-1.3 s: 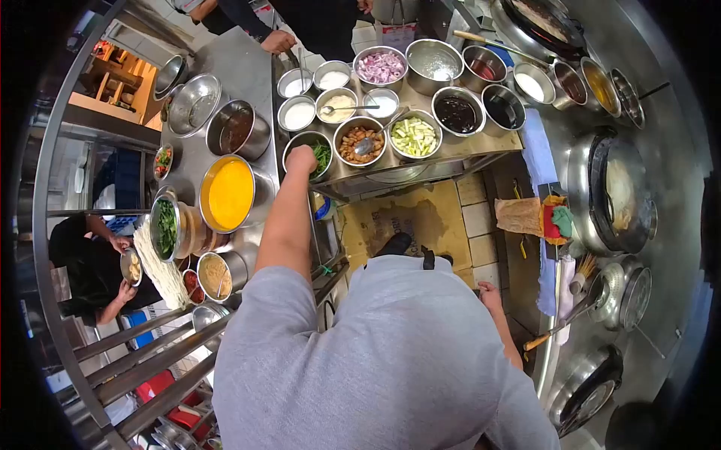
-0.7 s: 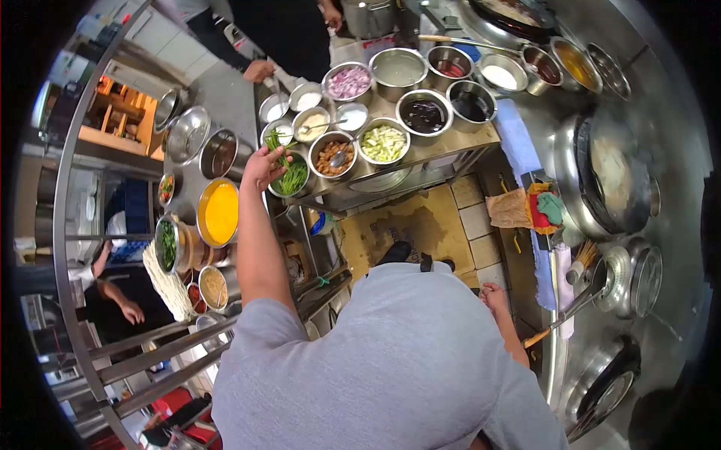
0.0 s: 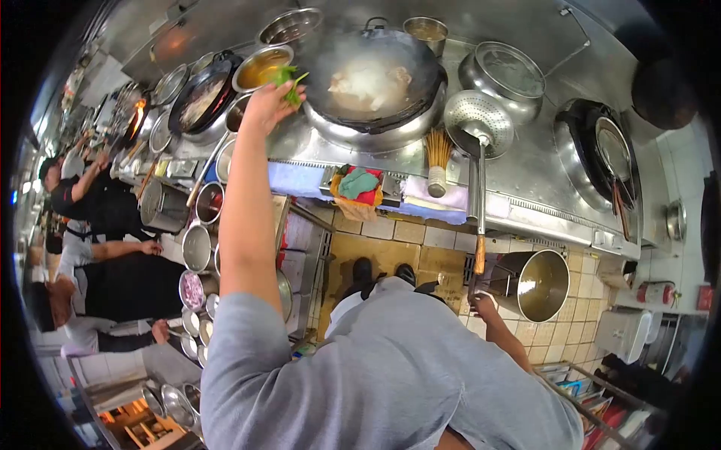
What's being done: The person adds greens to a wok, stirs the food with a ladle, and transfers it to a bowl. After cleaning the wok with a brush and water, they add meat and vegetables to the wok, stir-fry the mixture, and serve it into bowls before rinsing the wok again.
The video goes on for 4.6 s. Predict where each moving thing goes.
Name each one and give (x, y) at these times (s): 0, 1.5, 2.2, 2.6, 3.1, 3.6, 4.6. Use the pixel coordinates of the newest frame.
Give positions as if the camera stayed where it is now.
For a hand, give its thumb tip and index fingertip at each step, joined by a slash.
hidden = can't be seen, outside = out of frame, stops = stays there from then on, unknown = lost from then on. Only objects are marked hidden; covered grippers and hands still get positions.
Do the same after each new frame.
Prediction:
handful of chopped greens: (290, 87) (374, 79) stops
pale orange towel: (356, 208) (356, 208) (356, 208) (355, 204) (368, 238) (349, 251) (359, 209)
left hand: (289, 82)/(293, 83) (365, 9)/(356, 10) (372, 240)/(373, 239) (355, 198)/(356, 205) (377, 269)/(380, 272) (334, 286)/(331, 284) (331, 264)/(336, 263)
right hand: (470, 299)/(468, 299) (416, 343)/(418, 341) (418, 339)/(421, 339) (393, 352)/(391, 353) (367, 290)/(369, 286) (402, 322)/(404, 320) (285, 397)/(285, 394)

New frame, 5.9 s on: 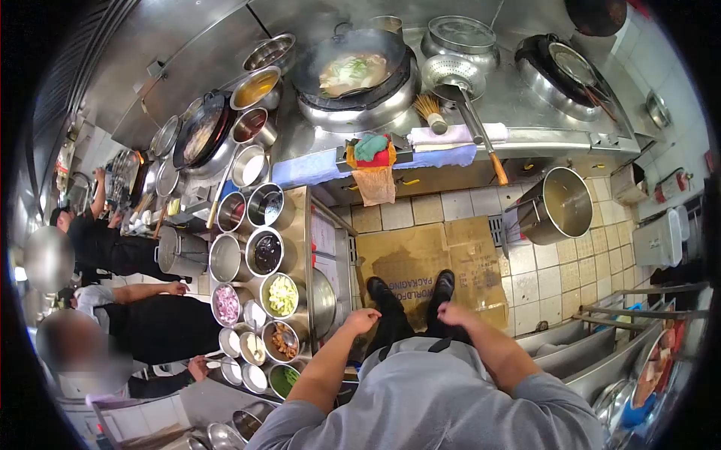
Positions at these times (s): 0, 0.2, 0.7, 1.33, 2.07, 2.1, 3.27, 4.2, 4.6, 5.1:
long steel ladle with wooden handle: (475, 127) (475, 127) (475, 127) (475, 127) (475, 127) (475, 127) (476, 124) (478, 39) (525, 58) (529, 103)
green cloth: (371, 146) (371, 146) (371, 146) (371, 146) (371, 146) (371, 146) (380, 144) (362, 228) (357, 255) (361, 232)
left hand: (377, 316)/(379, 315) (378, 336)/(373, 340) (368, 341)/(366, 339) (365, 337)/(363, 336) (371, 347)/(364, 346) (371, 346)/(365, 346) (379, 153)/(367, 131) (370, 292)/(365, 290) (366, 255)/(359, 257) (370, 228)/(361, 230)
right hand: (437, 316)/(437, 313) (443, 316)/(443, 315) (470, 305)/(469, 307) (466, 314)/(467, 315) (461, 314)/(459, 316) (461, 314)/(459, 316) (498, 173)/(502, 168) (479, 32)/(482, 33) (534, 63)/(527, 60) (533, 127)/(533, 125)

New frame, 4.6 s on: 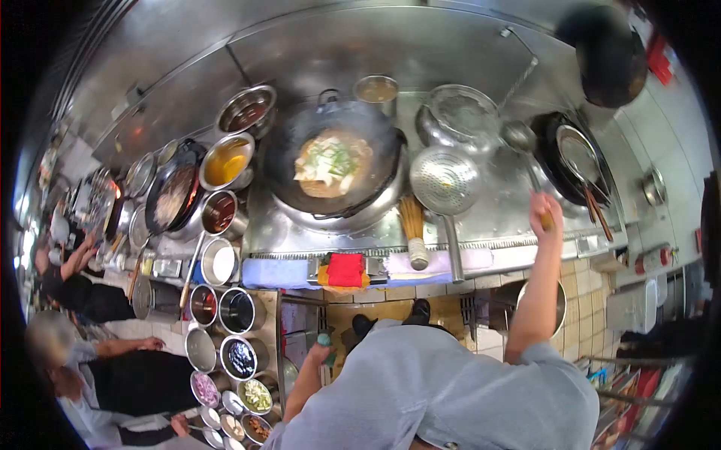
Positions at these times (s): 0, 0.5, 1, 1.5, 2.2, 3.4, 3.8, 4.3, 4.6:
large black wok: (331, 159) (331, 159) (331, 159) (331, 159) (331, 159) (333, 158) (316, 188) (325, 178) (317, 187)
long steel ladle with wooden handle: (533, 175) (524, 245) (424, 145) (242, 172) (323, 172) (357, 194) (375, 248) (360, 203) (363, 239)
green cloth: (326, 346) (331, 332) (333, 346) (324, 374) (311, 349) (332, 217) (327, 247) (337, 247) (329, 245)
left hand: (334, 352)/(328, 350) (339, 335)/(331, 332) (339, 349)/(333, 352) (329, 375)/(326, 380) (314, 354)/(315, 350) (328, 205)/(329, 209) (318, 232)/(324, 235) (333, 240)/(336, 242) (320, 230)/(327, 235)
right hand: (543, 193)/(536, 188) (519, 280)/(520, 277) (432, 194)/(436, 176) (242, 196)/(243, 188) (331, 222)/(331, 193) (389, 252)/(386, 226) (444, 312)/(418, 273) (389, 262)/(384, 235) (419, 297)/(401, 262)

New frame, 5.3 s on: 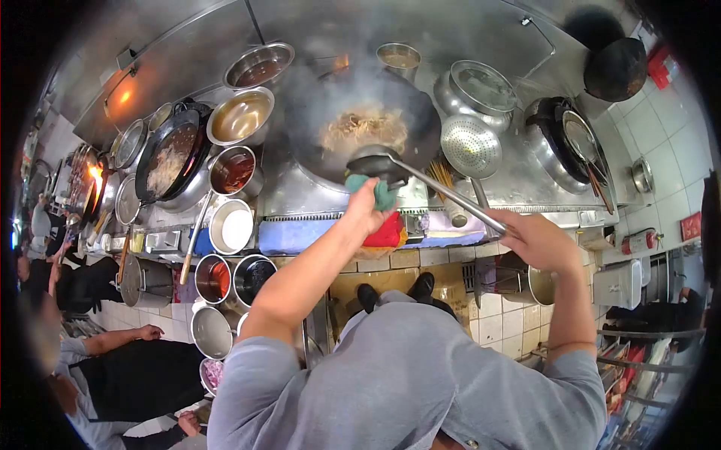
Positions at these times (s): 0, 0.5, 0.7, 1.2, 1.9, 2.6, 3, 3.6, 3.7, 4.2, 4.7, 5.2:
large black wok: (363, 124) (364, 139) (357, 112) (370, 108) (368, 101) (367, 117) (363, 118) (368, 139) (367, 124) (361, 131) (358, 113) (364, 112)
long steel ladle with wooden handle: (434, 187) (406, 142) (429, 168) (412, 111) (382, 144) (416, 156) (416, 163) (411, 147) (417, 158) (405, 143) (444, 153) (372, 134)
green cloth: (373, 191) (374, 217) (364, 172) (358, 172) (360, 170) (368, 184) (363, 186) (369, 220) (365, 191) (370, 206) (361, 169) (359, 171)
left hand: (379, 178)/(382, 181) (381, 207)/(383, 208) (371, 162)/(372, 164) (366, 162)/(370, 165) (367, 156)/(371, 159) (376, 173)/(378, 178) (370, 182)/(372, 184) (378, 209)/(376, 209) (372, 181)/(372, 183) (379, 197)/(380, 201) (368, 160)/(369, 163) (366, 161)/(369, 164)
right hand: (506, 237)/(490, 203) (453, 194)/(444, 168) (489, 225)/(479, 194) (419, 142)/(416, 140) (411, 195)/(410, 167) (476, 199)/(462, 174) (480, 213)/(469, 186) (459, 205)/(451, 176) (471, 216)/(461, 187) (456, 192)/(446, 169) (497, 213)/(494, 191) (399, 166)/(395, 157)

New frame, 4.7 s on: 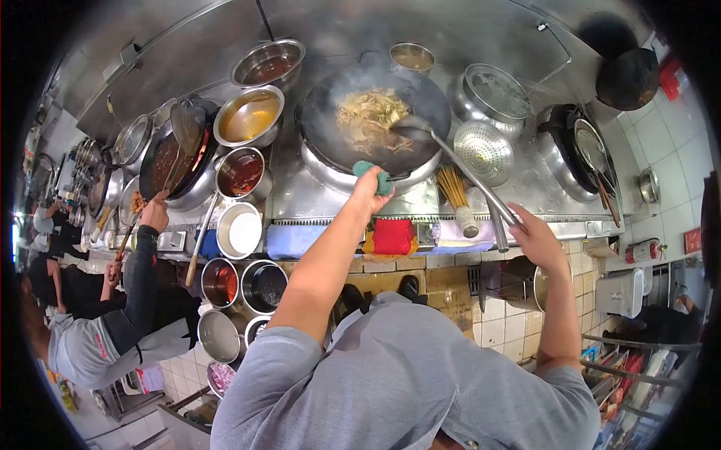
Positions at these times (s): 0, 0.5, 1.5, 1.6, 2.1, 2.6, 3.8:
large black wok: (373, 119) (379, 118) (380, 150) (380, 131) (381, 132) (376, 155) (378, 121)
long steel ladle with wooden handle: (462, 166) (388, 142) (456, 201) (454, 187) (445, 180) (456, 170) (399, 129)
green cloth: (374, 177) (372, 178) (387, 213) (385, 195) (380, 198) (386, 232) (342, 278)
left hand: (382, 167)/(383, 171) (380, 168)/(383, 171) (397, 196)/(399, 203) (391, 181)/(394, 187) (392, 193)/(392, 196) (396, 222)/(396, 223) (350, 273)/(354, 273)
right hand: (511, 230)/(509, 207) (415, 177)/(411, 167) (538, 258)/(520, 224) (516, 231)/(498, 201) (515, 235)/(498, 203) (481, 204)/(469, 177) (412, 158)/(408, 153)

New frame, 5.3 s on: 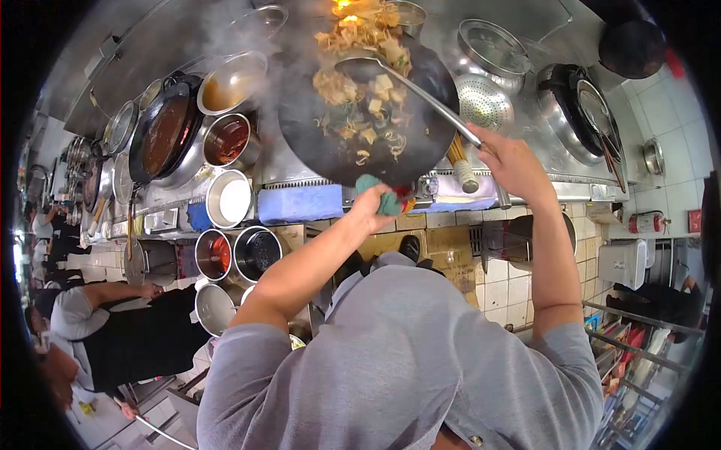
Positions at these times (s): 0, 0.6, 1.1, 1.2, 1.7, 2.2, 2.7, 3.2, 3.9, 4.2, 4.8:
large black wok: (367, 112) (363, 92) (370, 99) (370, 96) (364, 83) (365, 76) stops
long steel ladle with wooden handle: (419, 94) (417, 103) (459, 145) (452, 137) (447, 121) (443, 99) (402, 110) (445, 120) (440, 127) (472, 84) (510, 38)
green cloth: (381, 195) (380, 168) (381, 159) (379, 147) (370, 145) (377, 205) (347, 203) (368, 221) (349, 238) (334, 262) (326, 305)
left hand: (392, 179)/(391, 179) (386, 159)/(390, 164) (386, 142)/(393, 146) (380, 131)/(388, 134) (379, 134)/(382, 137) (388, 204)/(389, 203) (357, 199)/(362, 199) (375, 215)/(375, 216) (360, 231)/(358, 229) (345, 264)/(342, 263) (339, 306)/(336, 308)
right hand: (483, 150)/(473, 122) (479, 150)/(465, 126) (547, 202)/(530, 174) (536, 189)/(519, 163) (523, 190)/(512, 162) (459, 146)/(454, 143) (458, 151)/(448, 128) (479, 202)/(478, 171) (463, 199)/(465, 198) (489, 145)/(484, 146) (511, 31)/(516, 34)

